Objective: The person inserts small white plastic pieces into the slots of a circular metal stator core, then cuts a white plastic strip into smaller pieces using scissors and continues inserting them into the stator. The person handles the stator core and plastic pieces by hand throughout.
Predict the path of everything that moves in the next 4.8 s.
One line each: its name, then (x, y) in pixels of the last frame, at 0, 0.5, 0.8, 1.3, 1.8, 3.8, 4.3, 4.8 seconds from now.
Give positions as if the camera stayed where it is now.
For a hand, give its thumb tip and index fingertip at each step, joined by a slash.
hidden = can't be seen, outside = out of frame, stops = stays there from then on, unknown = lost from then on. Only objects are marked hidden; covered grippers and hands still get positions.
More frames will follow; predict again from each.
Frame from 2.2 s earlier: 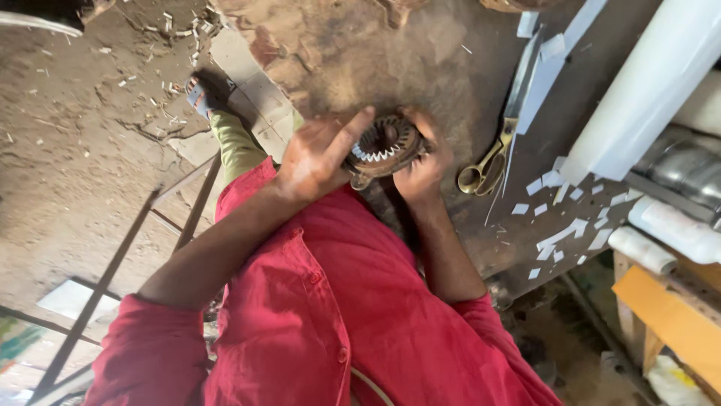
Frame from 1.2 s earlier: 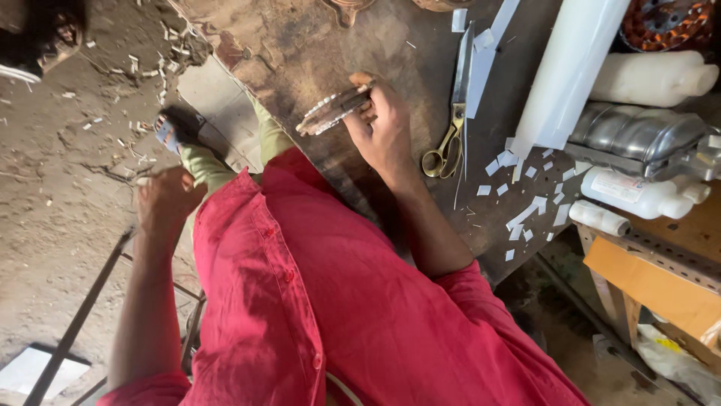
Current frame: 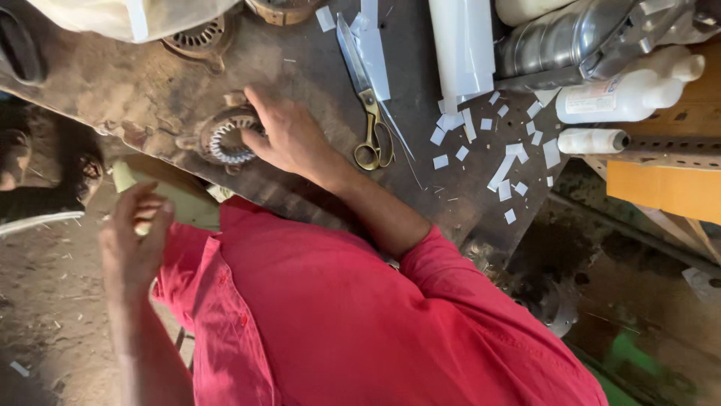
small round metal stator core: (233, 139) (288, 116) (295, 100) stops
short white plastic strip: (374, 65) (374, 65) (361, 65) (319, 170) (296, 231) outside outside outside
translucent plastic bag of white scraps: (130, 16) (130, 16) (130, 16) (130, 16) hidden outside outside outside
left hand: (166, 206)/(152, 187) (266, 146)/(257, 117) (260, 152)/(256, 125) (250, 184)/(244, 159) (263, 222)/(265, 209) unknown
right hand: (245, 132)/(248, 91) (311, 89)/(322, 60) (364, 67)/(367, 37) (317, 152)/(312, 131) (283, 216)/(281, 210) outside outside (181, 21)/outside

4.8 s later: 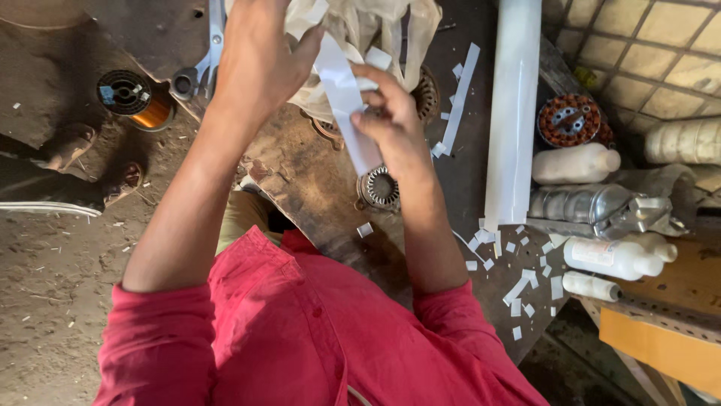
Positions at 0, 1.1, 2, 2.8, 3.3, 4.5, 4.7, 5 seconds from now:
long white plastic strip: (347, 104) (344, 255) (380, 281) (359, 278) (359, 282) (350, 277) (350, 277) (343, 277)
translucent plastic bag of white scraps: (366, 47) (352, 118) stops
left hand: (307, 63)/(290, 24) (302, 217)/(301, 208) (333, 254)/(336, 242) (333, 259)/(334, 251) (335, 266)/(337, 256) (328, 260)/(327, 254) (325, 259)/(324, 250) (320, 260)/(322, 252)
right hand: (356, 119)/(358, 75) (379, 287)/(370, 257) (352, 244)/(334, 248) (349, 246)/(343, 244) (349, 256)/(347, 252) (336, 258)/(329, 252) (334, 257)/(328, 251) (323, 257)/(320, 252)

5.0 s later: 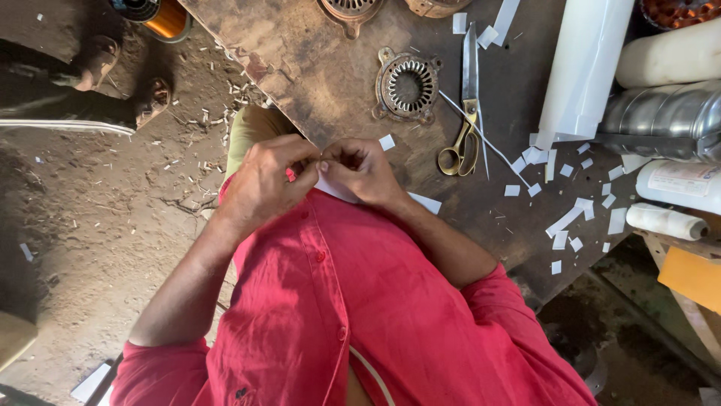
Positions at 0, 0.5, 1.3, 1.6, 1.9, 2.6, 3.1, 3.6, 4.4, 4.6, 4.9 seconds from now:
long white plastic strip: (344, 189) (341, 189) (338, 192) (335, 193) (339, 195) (329, 196) (333, 204) (328, 200) (329, 197) (340, 189) (367, 197)
left hand: (314, 166)/(316, 157) (310, 170)/(311, 165) (307, 175)/(310, 168) (307, 179)/(315, 167) (304, 181)/(313, 172) (304, 184)/(310, 178) (301, 193)/(309, 186) (293, 191)/(305, 183) (292, 181)/(311, 175) (310, 178)/(315, 174) (323, 203)/(332, 191)
right hand: (323, 169)/(321, 164) (330, 174)/(324, 169) (329, 180)/(326, 174) (328, 182)/(323, 177) (331, 184)/(327, 179) (328, 186)/(325, 181) (333, 188)/(328, 182) (332, 181)/(325, 174) (333, 179)/(329, 175) (340, 166)/(338, 166) (373, 168)/(367, 161)

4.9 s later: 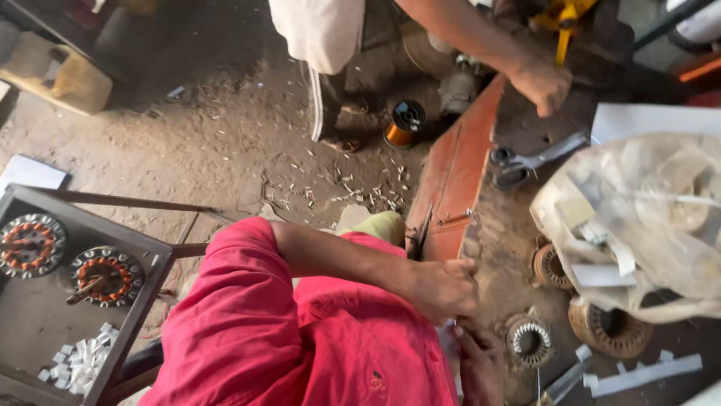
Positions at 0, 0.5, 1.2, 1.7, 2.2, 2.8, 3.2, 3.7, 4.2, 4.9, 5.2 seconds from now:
long white plastic strip: (449, 341) (451, 339) (453, 338) (450, 336) (444, 327) (453, 300) (455, 307) (455, 306) (454, 302) (455, 298) (456, 294)
left hand: (445, 316)/(458, 318) (457, 323)/(461, 323) (459, 324)/(460, 324) (455, 325)/(457, 323) (455, 313)/(466, 312) (464, 289)/(476, 288) (460, 289)/(467, 290) (461, 295)/(470, 295) (465, 296)/(468, 294) (465, 293)/(468, 291) (472, 291)/(473, 289)
right hand: (459, 327)/(458, 318) (468, 324)/(467, 316) (468, 331)/(466, 321) (465, 330)/(463, 321) (457, 315)/(456, 308) (453, 297)/(452, 293) (457, 303)/(454, 297) stops

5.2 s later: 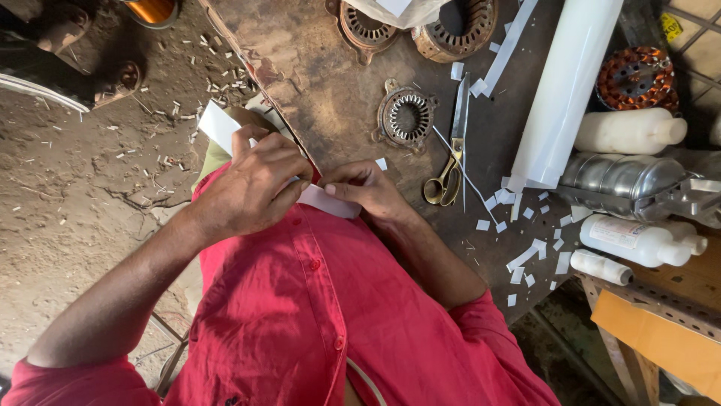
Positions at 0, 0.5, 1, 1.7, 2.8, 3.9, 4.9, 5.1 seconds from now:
long white plastic strip: (309, 194) (308, 193) (307, 194) (309, 200) (287, 189) (228, 141) (231, 133) (226, 137)

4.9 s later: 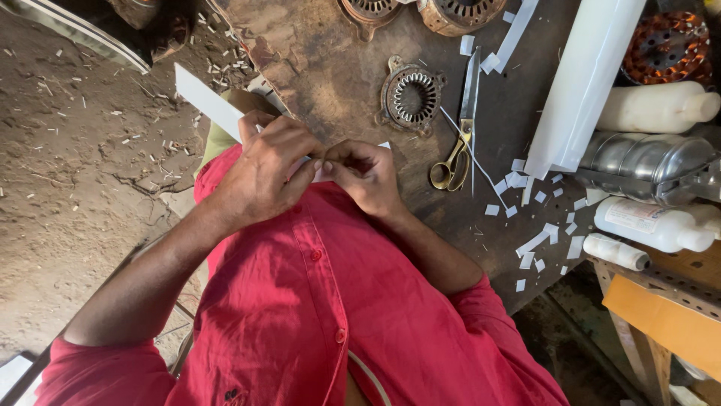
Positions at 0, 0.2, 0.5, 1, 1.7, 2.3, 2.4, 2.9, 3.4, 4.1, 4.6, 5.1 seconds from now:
long white plastic strip: (231, 118) (226, 123) (224, 124) (230, 117) (226, 115) (235, 107) (230, 110) (229, 113) (321, 160) (217, 162) (317, 128) (298, 92)
left hand: (311, 170)/(318, 160) (312, 169)/(318, 160) (313, 166)/(315, 158) (313, 169)/(317, 160) (310, 169)/(318, 158) (313, 164)/(322, 153) (314, 164)/(322, 151) (317, 166)/(321, 155) (248, 217)/(250, 220) (321, 149)/(324, 136) (264, 131)/(261, 131) (307, 158)/(303, 132)
right hand: (327, 169)/(324, 166) (333, 168)/(325, 164) (331, 168)/(327, 166) (333, 170)/(327, 166) (331, 168)/(327, 166) (335, 162)/(327, 159) (337, 162)/(330, 159) (330, 166)/(326, 165) (338, 161)/(342, 122) (345, 148)/(338, 135) (376, 131)/(377, 129) (355, 141)/(357, 135)

